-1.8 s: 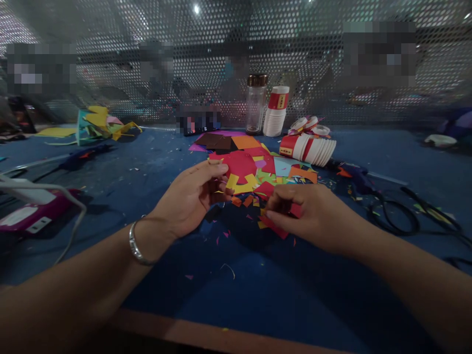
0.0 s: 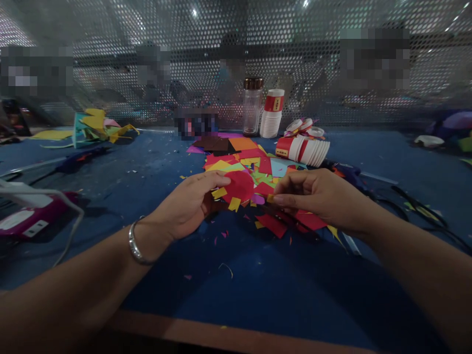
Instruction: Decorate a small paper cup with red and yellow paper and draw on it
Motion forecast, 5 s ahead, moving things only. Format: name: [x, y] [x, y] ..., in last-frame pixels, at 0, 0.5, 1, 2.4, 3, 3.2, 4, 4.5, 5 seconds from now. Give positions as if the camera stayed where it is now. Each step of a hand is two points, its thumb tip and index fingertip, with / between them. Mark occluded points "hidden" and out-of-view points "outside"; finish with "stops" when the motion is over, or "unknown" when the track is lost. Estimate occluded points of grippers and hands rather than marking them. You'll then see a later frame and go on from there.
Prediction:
cut paper cup base with red disc and yellow tabs: [239, 187] [237, 185] [237, 183] [237, 184] [236, 183] [237, 183] [241, 193] [252, 210] [257, 233]
small yellow paper strip: hidden hidden hidden hidden hidden hidden [280, 209] [271, 205] [263, 216]
left hand: [235, 181]/[237, 183] [233, 179]/[234, 181] [234, 178]/[233, 179] [239, 179]/[238, 181] [239, 178]/[234, 180] [240, 179]/[233, 180] [246, 189]/[242, 191] [257, 204]/[252, 208] [265, 224]/[259, 229]
right hand: [269, 204]/[277, 205] [271, 208]/[269, 215] [268, 210]/[263, 212] [258, 199]/[258, 203] [266, 197]/[266, 200] [278, 218]/[283, 221] [286, 211]/[288, 216] [271, 205]/[274, 207] [262, 213]/[265, 216]

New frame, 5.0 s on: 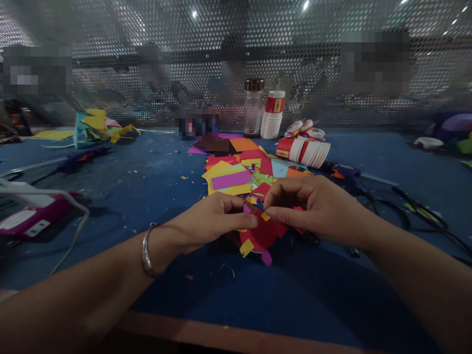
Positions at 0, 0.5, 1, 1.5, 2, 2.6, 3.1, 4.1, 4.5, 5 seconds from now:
cut paper cup base with red disc and yellow tabs: [259, 233] [258, 236] [250, 227] [231, 187] [233, 187] [233, 191] [235, 194] [238, 197] [239, 198] [242, 201]
small yellow paper strip: [265, 216] [262, 217] [258, 208] [230, 167] [233, 169] [235, 173] [237, 175] [240, 179] [241, 179] [243, 182]
small yellow paper strip: hidden hidden hidden hidden hidden hidden hidden [285, 184] [282, 186] [269, 190]
left hand: [267, 224]/[261, 230] [268, 223]/[262, 225] [262, 212]/[257, 214] [238, 173]/[233, 178] [238, 173]/[234, 178] [241, 178]/[236, 182] [244, 179]/[238, 185] [248, 184]/[238, 189] [248, 185]/[239, 190] [253, 187]/[244, 191]
right hand: [264, 213]/[267, 216] [265, 217]/[265, 221] [268, 196]/[268, 200] [258, 204]/[256, 202] [256, 198]/[256, 203] [283, 193]/[288, 197] [279, 196]/[277, 194] [282, 184]/[290, 187] [279, 188]/[289, 190] [265, 195]/[276, 194]

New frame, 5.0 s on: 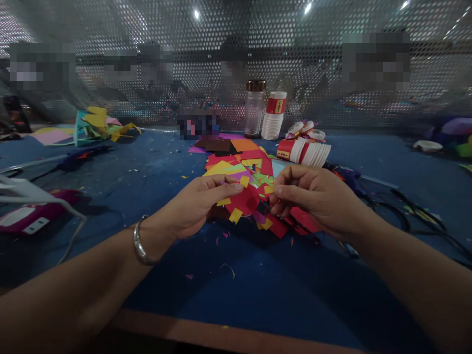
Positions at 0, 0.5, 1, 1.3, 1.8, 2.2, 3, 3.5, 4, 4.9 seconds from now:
cut paper cup base with red disc and yellow tabs: [243, 201] [248, 203] [253, 205] [242, 197] [239, 193] [240, 193] [253, 200] [259, 203] [262, 205] [263, 205]
small yellow paper strip: [245, 182] [247, 183] [247, 186] [239, 179] [237, 176] [237, 176] [243, 187] [248, 193] stops
small yellow paper strip: [270, 191] [263, 198] hidden hidden hidden hidden [268, 183] stops
left hand: [254, 187]/[245, 191] [257, 192]/[253, 191] [258, 198]/[247, 196] [250, 191]/[241, 187] [250, 186]/[242, 186] [251, 188]/[243, 187] [256, 197]/[245, 197] [260, 209]/[249, 201] [261, 214]/[248, 205] [263, 211]/[245, 203]
right hand: [266, 195]/[277, 194] [259, 203]/[269, 202] [264, 205]/[269, 198] [272, 197]/[274, 192] [270, 215]/[267, 215] [269, 215]/[269, 216] [260, 193]/[271, 192] [259, 190]/[269, 192] [258, 191]/[270, 190] [259, 190]/[267, 186]

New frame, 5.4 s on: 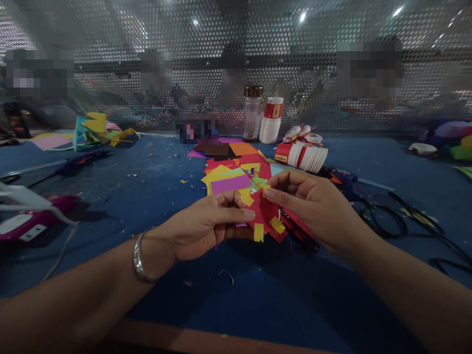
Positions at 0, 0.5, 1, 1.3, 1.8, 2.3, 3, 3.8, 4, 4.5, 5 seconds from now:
small yellow paper strip: [248, 200] [251, 194] [243, 200] [239, 205] hidden hidden hidden hidden hidden hidden hidden
small yellow paper strip: [266, 187] [270, 185] [262, 191] [255, 193] [249, 193] [248, 196] [241, 212] [240, 210] [240, 209] [241, 215] [241, 216]
left hand: [260, 217]/[250, 208] [250, 195]/[249, 196] [267, 207]/[256, 195] [265, 215]/[255, 195] [263, 216]/[253, 193] [265, 216]/[257, 199] unknown
right hand: [253, 198]/[265, 190] [259, 194]/[270, 187] [254, 199]/[263, 195] [252, 203]/[261, 199] [256, 201]/[263, 191] [258, 202]/[264, 191] [259, 198]/[266, 189] unknown

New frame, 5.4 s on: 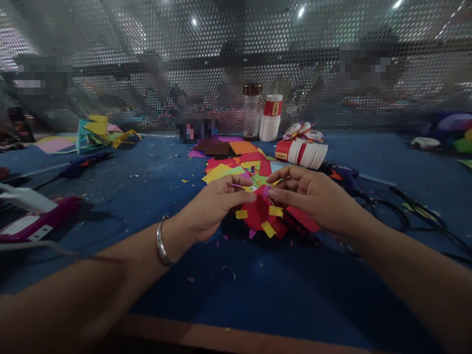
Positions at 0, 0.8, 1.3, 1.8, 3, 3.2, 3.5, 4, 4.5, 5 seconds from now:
cut paper cup base with red disc and yellow tabs: [258, 210] [265, 217] [258, 183] [282, 198] [276, 205] [276, 204] [272, 202] [262, 185] stops
small yellow paper strip: [241, 214] [250, 224] hidden hidden hidden hidden hidden hidden hidden hidden
left hand: [260, 196]/[255, 184] [269, 208]/[262, 190] [257, 197]/[253, 170] [264, 207]/[283, 211] [279, 209]/[270, 204] [279, 209]/[269, 204] [276, 202]/[268, 203] [258, 183]/[261, 185] [263, 182]/[260, 185] [262, 186]/[261, 185]
right hand: [261, 197]/[267, 185] [265, 197]/[272, 189] [278, 177]/[282, 175] [278, 169]/[282, 177] [276, 183]/[283, 176] [277, 179]/[283, 176] [278, 178]/[282, 177] [277, 179]/[280, 176] [278, 187]/[279, 175] [277, 191]/[278, 176]

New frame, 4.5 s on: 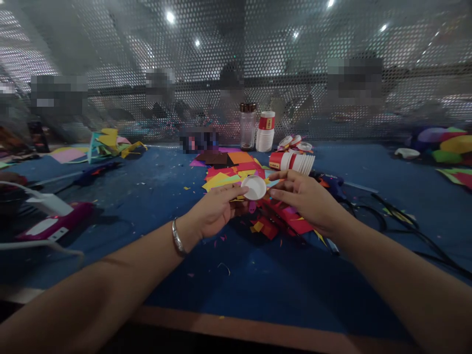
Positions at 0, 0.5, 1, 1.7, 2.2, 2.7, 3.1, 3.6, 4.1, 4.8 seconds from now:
cut paper cup base with red disc and yellow tabs: [254, 188] [252, 189] [248, 191] [251, 196] [247, 193] [244, 191] [247, 196] [249, 197] [249, 190] [250, 191]
left hand: [253, 188]/[251, 190] [252, 191]/[252, 191] [251, 193]/[248, 188] [253, 197]/[251, 191] [248, 194]/[247, 188] [246, 194]/[242, 184] [251, 204]/[248, 188] [250, 205]/[243, 180] [249, 195]/[232, 169] [249, 192]/[233, 167]
right hand: [265, 192]/[267, 182] [264, 195]/[266, 183] [263, 197]/[263, 186] [261, 194]/[265, 198] [262, 190]/[267, 195] [268, 187]/[273, 198] [264, 187]/[271, 197] stops

